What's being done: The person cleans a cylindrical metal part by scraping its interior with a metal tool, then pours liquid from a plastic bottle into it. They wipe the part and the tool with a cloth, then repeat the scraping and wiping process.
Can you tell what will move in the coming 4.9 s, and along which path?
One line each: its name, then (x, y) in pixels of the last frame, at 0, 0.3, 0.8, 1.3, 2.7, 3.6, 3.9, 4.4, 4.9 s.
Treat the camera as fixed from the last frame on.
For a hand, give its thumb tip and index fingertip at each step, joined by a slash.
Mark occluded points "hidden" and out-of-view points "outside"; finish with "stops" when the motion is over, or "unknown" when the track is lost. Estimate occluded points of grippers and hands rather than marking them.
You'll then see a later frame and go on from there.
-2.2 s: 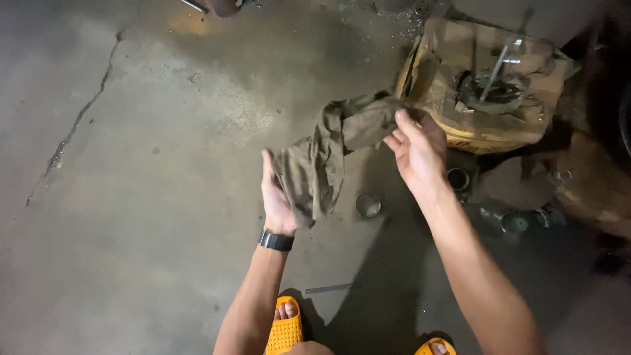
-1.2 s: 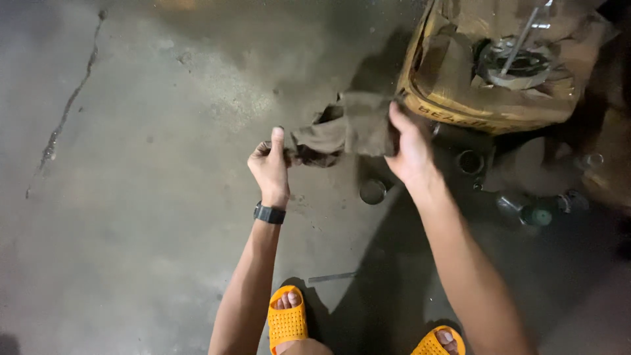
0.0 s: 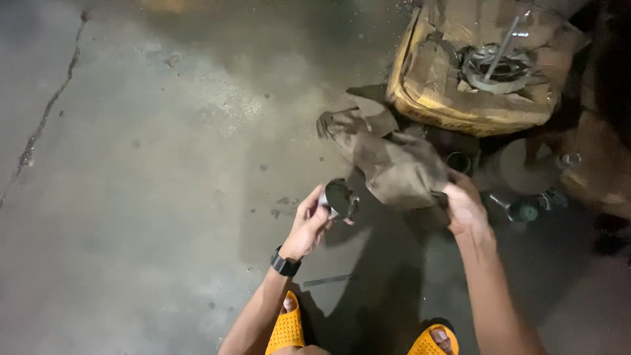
dirty brown cloth rag: (389, 158) (376, 147) (359, 159) (358, 161) (353, 164) (346, 168) (350, 168) (349, 167) (335, 163)
shiny cylindrical metal cup: (338, 199) (349, 194) (361, 214) (351, 208) (348, 197) (356, 212) (353, 205) (349, 190) (357, 199)
left hand: (333, 214)/(338, 188) (324, 175)/(350, 183) (348, 193)/(355, 208) (340, 193)/(348, 210) (334, 187)/(346, 188) (351, 182)/(357, 204) (344, 188)/(351, 198) (343, 184)/(353, 169) (350, 171)/(355, 191)
right hand: (434, 177)/(426, 168) (401, 193)/(405, 168) (369, 198)/(370, 193) (367, 200)/(378, 204) (363, 197)/(366, 195) (364, 199)/(364, 188) (363, 196)/(372, 192) (367, 199)/(369, 199) (363, 188)/(357, 171)

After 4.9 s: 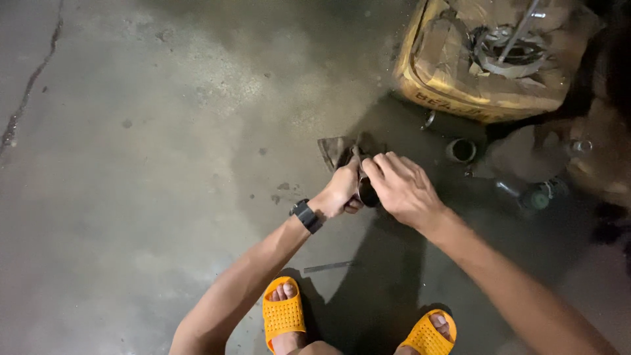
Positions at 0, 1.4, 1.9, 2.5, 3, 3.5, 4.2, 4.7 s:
dirty brown cloth rag: (345, 153) (340, 158) (349, 155) (381, 196) (390, 187) (395, 194) (362, 180) (374, 173)
shiny cylindrical metal cup: (367, 191) (374, 198) (379, 186) (333, 170) (330, 185) (330, 184) (346, 178) (349, 178)
left hand: (357, 161)/(362, 182) (356, 152)/(374, 189) (362, 174)/(368, 173) (301, 157)/(330, 146) (307, 164)/(336, 163) (308, 159)/(341, 164) (332, 159)/(343, 176) (332, 157)/(345, 175)
right hand: (374, 181)/(369, 162) (379, 186)/(377, 175) (387, 188)/(387, 178) (412, 196)/(404, 188) (415, 193)/(409, 176) (418, 197)/(421, 183) (362, 214)/(358, 199) (372, 205)/(364, 186)

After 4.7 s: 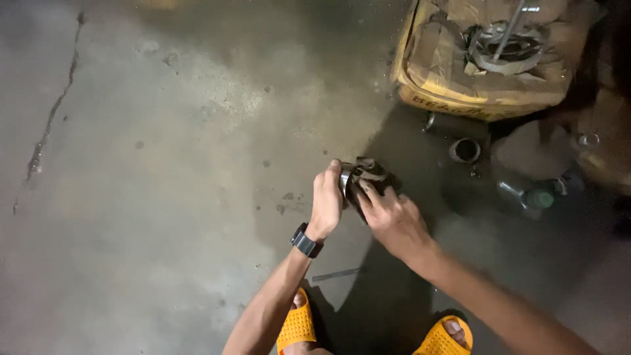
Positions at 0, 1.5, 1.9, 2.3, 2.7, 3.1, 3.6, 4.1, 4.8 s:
dirty brown cloth rag: (371, 177) (376, 191) (386, 194) (385, 189) (389, 189) (390, 182) (359, 185) (361, 186) (395, 174)
shiny cylindrical metal cup: (348, 183) (331, 208) (326, 203) (324, 202) (328, 203) (342, 201) (344, 198) (354, 204) (348, 214)
left hand: (330, 165)/(344, 182) (304, 180)/(341, 192) (299, 180)/(336, 187) (300, 180)/(335, 184) (303, 183)/(330, 192) (317, 177)/(343, 194) (321, 167)/(348, 196) (338, 179)/(346, 203) (316, 183)/(354, 182)
right hand: (372, 210)/(361, 190) (404, 191)/(409, 184) (421, 187)/(415, 179) (432, 189)/(428, 179) (428, 184)/(423, 180) (423, 174)/(419, 168) (365, 195)/(368, 183) (363, 191)/(371, 190) (403, 176)/(417, 155)

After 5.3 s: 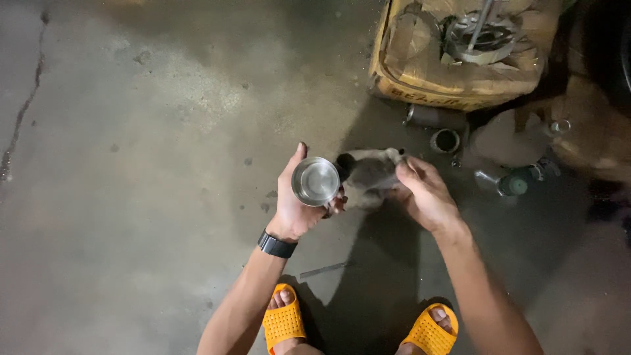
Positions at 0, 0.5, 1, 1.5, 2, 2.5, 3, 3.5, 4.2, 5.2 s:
dirty brown cloth rag: (373, 174) (366, 169) (351, 166) (352, 182) (357, 172) (344, 177) (358, 188) (350, 227) (317, 202) (367, 174)
shiny cylindrical metal cup: (315, 181) (302, 172) (334, 188) (347, 205) (360, 189) (347, 202) (346, 204) (363, 205) (375, 217) (365, 199)
left hand: (297, 145)/(332, 176) (272, 152)/(313, 164) (315, 168)/(338, 182) (338, 182)/(339, 196) (352, 184)/(351, 159) (333, 163)/(345, 194) (337, 170)/(343, 176) (346, 187)/(351, 185) (365, 209)/(366, 190) (352, 178)/(354, 191)
right hand: (395, 173)/(393, 169) (387, 176)/(388, 166) (371, 188)/(364, 179) (356, 191)/(364, 182) (366, 188)/(364, 189) (352, 188)/(358, 171) (357, 193)/(362, 193) (355, 205)/(354, 202) (364, 214)/(361, 207) (372, 199)/(379, 180)

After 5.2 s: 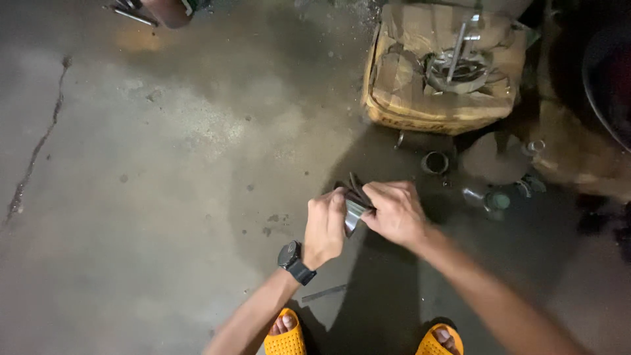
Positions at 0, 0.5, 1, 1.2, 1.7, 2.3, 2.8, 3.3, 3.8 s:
dirty brown cloth rag: (355, 189) (362, 219) (381, 205) (384, 199) (383, 192) (347, 217) (383, 208) (360, 168) (368, 185)
shiny cylindrical metal cup: (354, 212) (311, 184) (315, 204) (320, 200) (320, 201) (333, 210) (359, 191) (324, 185) (307, 202)
left hand: (340, 192)/(344, 206) (279, 163)/(324, 171) (284, 174)/(321, 179) (290, 179)/(319, 175) (291, 178)/(320, 168) (319, 189)/(326, 174) (341, 178)/(341, 174) (305, 180)/(315, 174) (282, 185)/(305, 182)
right hand: (361, 213)/(366, 195) (390, 224)/(390, 213) (416, 205)/(415, 198) (414, 203)/(409, 194) (404, 207)/(404, 200) (344, 244)/(340, 231) (389, 195)/(388, 196) (371, 175)/(384, 170) (401, 183)/(408, 183)

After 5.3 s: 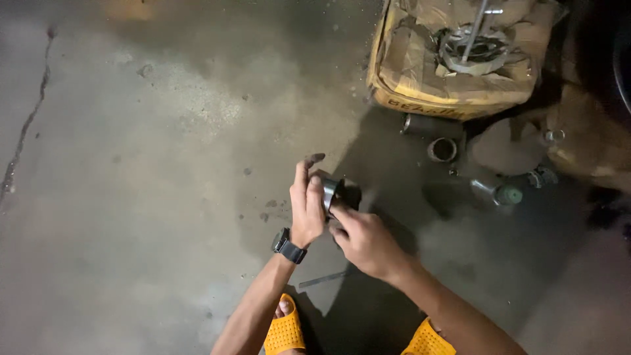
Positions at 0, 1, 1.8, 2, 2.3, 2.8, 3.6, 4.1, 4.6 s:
dirty brown cloth rag: (347, 197) (381, 205) (373, 206) (374, 207) (366, 212) (366, 213) (372, 226) (377, 236) (375, 246)
shiny cylindrical metal cup: (330, 195) (316, 178) (310, 180) (310, 180) (310, 180) (310, 180) (322, 184) (342, 207) (347, 215)
left hand: (314, 177)/(322, 159) (325, 195)/(300, 162) (284, 199)/(290, 203) (276, 199)/(294, 211) (341, 227)/(348, 230) (327, 234)/(322, 221) (335, 201)/(304, 171) (351, 225)/(325, 202) (358, 237)/(322, 203)
right hand: (337, 225)/(330, 203) (394, 223)/(395, 209) (377, 240)/(376, 220) (380, 237)/(377, 224) (355, 273)/(354, 262) (391, 203)/(394, 195) (384, 244)/(386, 237) (385, 247)/(386, 241) (383, 248)/(384, 244)

